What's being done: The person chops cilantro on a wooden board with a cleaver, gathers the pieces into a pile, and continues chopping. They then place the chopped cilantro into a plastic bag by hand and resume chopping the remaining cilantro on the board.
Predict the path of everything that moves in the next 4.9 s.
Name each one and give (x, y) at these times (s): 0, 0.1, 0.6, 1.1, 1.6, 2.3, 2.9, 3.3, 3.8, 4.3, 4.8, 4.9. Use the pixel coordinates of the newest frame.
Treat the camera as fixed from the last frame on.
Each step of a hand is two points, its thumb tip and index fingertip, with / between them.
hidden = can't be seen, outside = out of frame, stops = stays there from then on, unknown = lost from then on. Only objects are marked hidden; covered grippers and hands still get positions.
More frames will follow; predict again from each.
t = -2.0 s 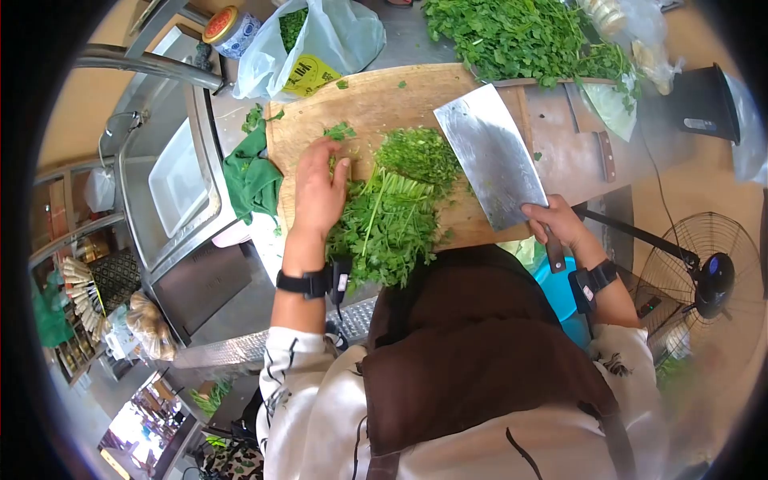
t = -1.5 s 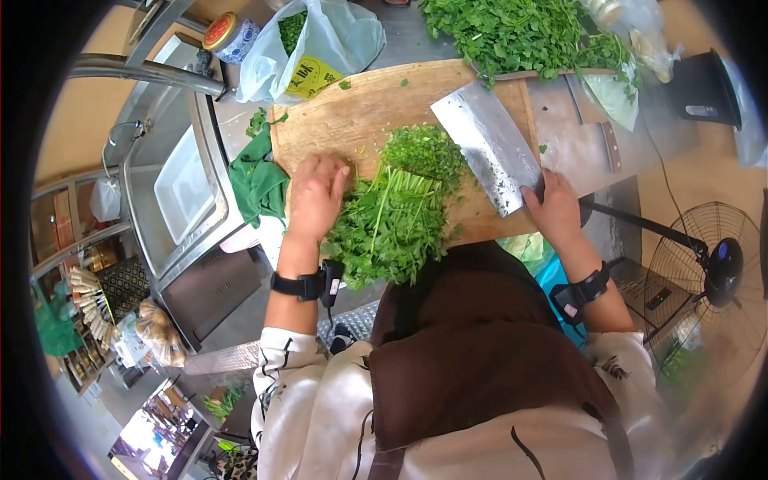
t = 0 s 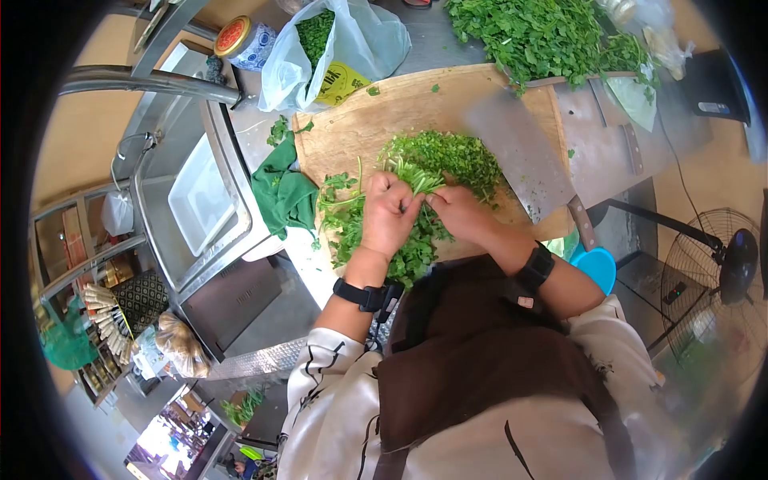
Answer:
steel cleaver with wooden handle: (526, 160) (526, 160) (526, 160) (526, 160) (526, 160) (537, 167) (451, 173) (423, 191) (410, 164) (419, 181) (432, 195) (418, 183)
left hand: (418, 199)/(404, 206) (420, 198)/(404, 205) (412, 185)/(396, 197) (421, 197)/(410, 193) (427, 199)/(422, 194) (426, 198)/(412, 198) stops
right hand: (428, 198)/(434, 210) (426, 195)/(428, 205) (422, 199)/(428, 211) (418, 196)/(424, 210) (467, 205)/(460, 193) (584, 221)/(578, 205) (514, 240)/(509, 219) (505, 241)/(497, 221) (469, 204)/(473, 201) (484, 222)/(481, 212) (503, 240)/(504, 228) (488, 225)/(491, 219)

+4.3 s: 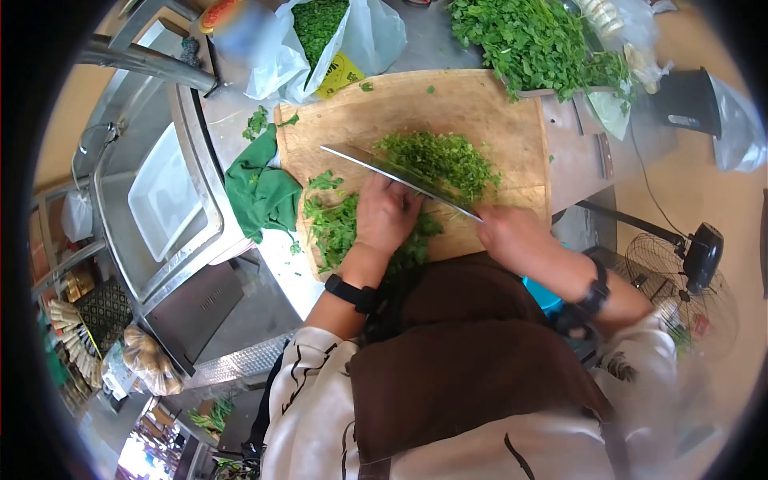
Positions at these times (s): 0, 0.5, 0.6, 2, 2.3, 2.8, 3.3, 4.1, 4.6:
steel cleaver with wooden handle: (410, 182) (425, 198) (409, 185) (394, 174) (413, 202) (399, 197) (386, 182) (409, 210) (398, 198)
bunch of cilantro: (372, 226) (373, 228) (372, 228) (372, 232) (370, 235) (370, 236) (369, 238) stops
left hand: (415, 199)/(407, 200) (416, 199)/(407, 199) (415, 201)/(406, 201) (411, 210)/(402, 204) (409, 207)/(401, 203) (408, 209)/(400, 206) (408, 215)/(400, 209) stops
right hand: (482, 226)/(477, 215) (502, 243)/(501, 232) (485, 228)/(486, 223) (461, 212)/(465, 211) (491, 242)/(499, 240) (483, 236)/(490, 234) (457, 217)/(465, 215) (486, 244)/(496, 244) (477, 237)/(487, 236)

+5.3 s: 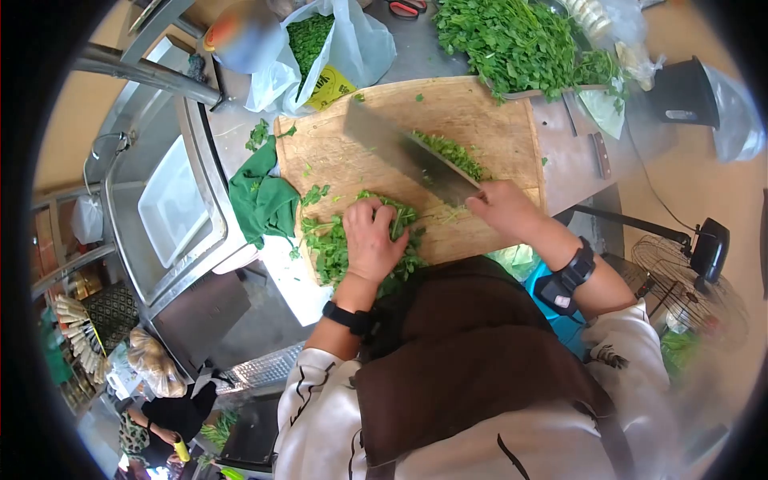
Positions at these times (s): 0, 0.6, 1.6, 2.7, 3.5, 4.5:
steel cleaver with wooden handle: (416, 156) (455, 143) (451, 138) (451, 138) (451, 138) (428, 167)
bunch of cilantro: (365, 239) (386, 223) (380, 229) (372, 229) (383, 224) (379, 226)
left hand: (401, 230)/(394, 214) (394, 194)/(386, 188) (400, 214)/(381, 212) (398, 220)/(390, 216) (406, 212)/(396, 215) (405, 212)/(397, 214)
right hand: (468, 199)/(478, 203) (500, 183)/(512, 174) (399, 208)/(409, 209) (389, 163)/(391, 162) (440, 228)/(430, 218) (508, 223)/(501, 205)

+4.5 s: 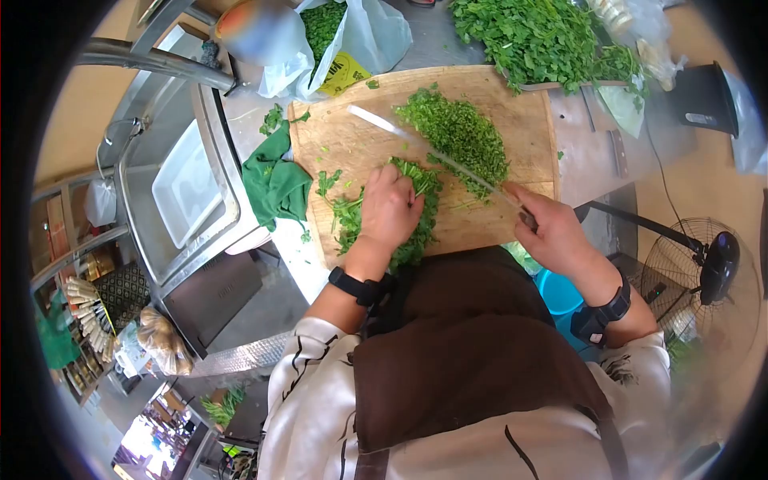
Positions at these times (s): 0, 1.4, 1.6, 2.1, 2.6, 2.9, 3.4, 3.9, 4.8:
steel cleaver with wooden handle: (439, 156) (406, 176) (401, 165) (394, 176) (397, 180) (400, 187) (390, 176) (383, 181) (411, 211)
bunch of cilantro: (390, 212) (385, 216) (384, 214) (381, 221) (382, 224) (381, 226) (381, 225) (380, 227) (379, 233)
right hand: (518, 217)/(512, 198) (479, 216)/(481, 209) (469, 200)/(475, 197) (463, 205)/(461, 195) (471, 215)/(473, 206) (481, 218)/(487, 214) (462, 208)/(465, 199) (455, 208)/(460, 203) (494, 244)/(497, 237)

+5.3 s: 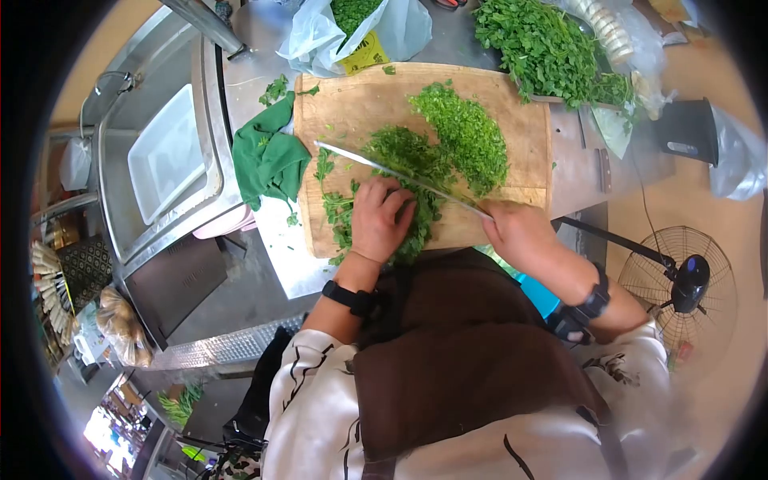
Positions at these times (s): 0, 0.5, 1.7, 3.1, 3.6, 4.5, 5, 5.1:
steel cleaver with wooden handle: (408, 180) (395, 169) (387, 175) (396, 187) (384, 186) (416, 212) (392, 170) (411, 148)
left hand: (409, 205)/(408, 198) (406, 210)/(406, 199) (405, 215)/(405, 204) (402, 225)/(400, 212) (403, 224)/(400, 210) (401, 226)/(397, 213) (400, 228)/(398, 212) (402, 222)/(403, 206)
right hand: (484, 220)/(491, 218) (463, 209)/(468, 207) (455, 209)/(464, 211) (472, 221)/(477, 216) (455, 216)/(463, 214) (489, 243)/(495, 241) (456, 208)/(467, 211) (469, 193)/(478, 197)

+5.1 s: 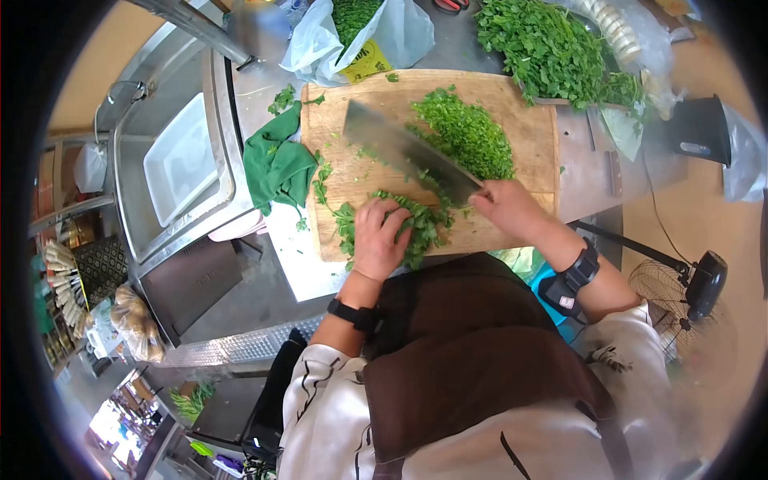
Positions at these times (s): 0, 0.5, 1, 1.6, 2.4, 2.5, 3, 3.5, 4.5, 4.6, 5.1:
steel cleaver with wooden handle: (415, 155) (449, 133) (452, 136) (452, 136) (452, 136) (449, 135) (452, 145) (407, 183) (396, 171) (391, 166) (419, 195)
bunch of cilantro: (394, 227) (408, 200) (402, 200) (393, 189) (401, 190) (402, 189) (401, 188) (382, 193) stops
left hand: (406, 228)/(406, 212) (415, 204)/(413, 187) (410, 191)/(397, 189) (403, 196)/(391, 196) (407, 202)/(411, 196) (408, 202)/(413, 196) (411, 200)/(412, 192) (410, 199)/(411, 191) (409, 205)/(409, 193) (409, 209)/(407, 194) (401, 211)/(406, 193)
right hand: (471, 199)/(482, 202) (498, 180)/(513, 170) (428, 211)/(450, 208) (403, 202)/(408, 198) (505, 193)/(510, 186) (519, 197)/(526, 183) (500, 192)/(499, 185) (486, 242)/(479, 220) (459, 220)/(459, 209) (453, 214)/(454, 203) (488, 250)/(491, 247)

